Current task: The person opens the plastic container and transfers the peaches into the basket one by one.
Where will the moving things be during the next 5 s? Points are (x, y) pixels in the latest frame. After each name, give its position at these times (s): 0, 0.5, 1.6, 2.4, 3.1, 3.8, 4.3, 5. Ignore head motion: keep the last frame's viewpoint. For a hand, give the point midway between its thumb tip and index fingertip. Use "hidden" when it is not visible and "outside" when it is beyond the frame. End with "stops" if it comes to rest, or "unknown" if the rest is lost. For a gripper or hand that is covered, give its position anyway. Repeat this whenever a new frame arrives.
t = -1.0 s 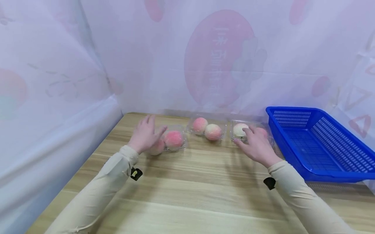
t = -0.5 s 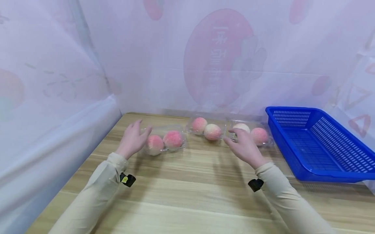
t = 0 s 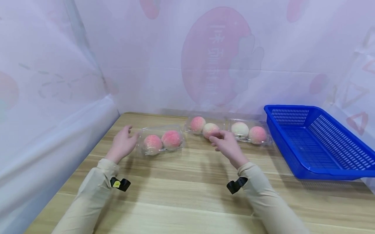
clear plastic clamshell container: (162, 140) (162, 140) (162, 140) (161, 141) (163, 146) (175, 148) (188, 152) (201, 164)
pink peach: (171, 140) (171, 140) (171, 140) (171, 140) (173, 146) (186, 149) (199, 152) (214, 166)
pink peach: (152, 145) (152, 145) (152, 145) (152, 145) (154, 149) (165, 150) (177, 155) (190, 167)
left hand: (131, 128) (130, 135) (130, 140) (135, 143) (136, 144) (147, 144) (159, 149) (172, 159)
right hand: (205, 136) (195, 138) (184, 139) (178, 144) (179, 153) (194, 157) (207, 162) (222, 177)

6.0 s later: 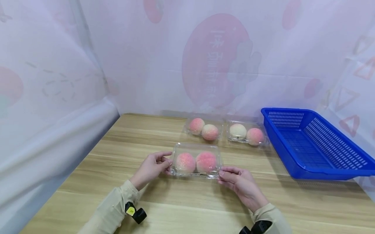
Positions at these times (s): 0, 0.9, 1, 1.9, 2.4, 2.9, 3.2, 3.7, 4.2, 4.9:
left hand: (168, 158) (167, 156) (168, 155) (174, 162) (173, 162) (173, 162) (173, 162) (173, 162) (174, 162) (178, 160)
right hand: (214, 171) (218, 168) (220, 164) (193, 164) (193, 165) (194, 165) (194, 164) (192, 166) stops

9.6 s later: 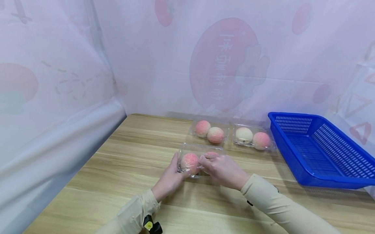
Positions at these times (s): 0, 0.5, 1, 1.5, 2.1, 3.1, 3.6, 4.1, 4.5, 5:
right hand: (198, 166) (198, 167) (197, 164) (197, 165) (196, 165) (196, 165) (196, 164) (199, 160) (197, 146) (198, 138)

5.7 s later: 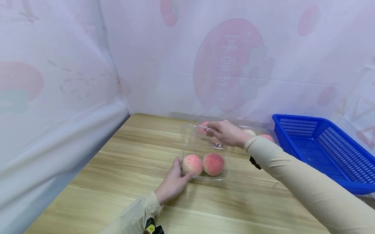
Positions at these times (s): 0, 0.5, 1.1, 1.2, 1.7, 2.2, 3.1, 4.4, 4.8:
right hand: (200, 130) (206, 122) (207, 127) (207, 128) (211, 137) (214, 145) (207, 157) (203, 166) (202, 166)

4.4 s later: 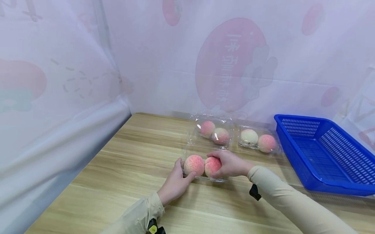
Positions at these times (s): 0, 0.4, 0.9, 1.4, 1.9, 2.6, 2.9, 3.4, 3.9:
pink peach: (214, 166) (214, 167) (214, 167) (214, 167) (214, 167) (214, 165) (216, 164) (221, 159) (222, 156)
right hand: (204, 166) (204, 166) (204, 166) (203, 166) (204, 166) (204, 164) (205, 163) (209, 158) (210, 155)

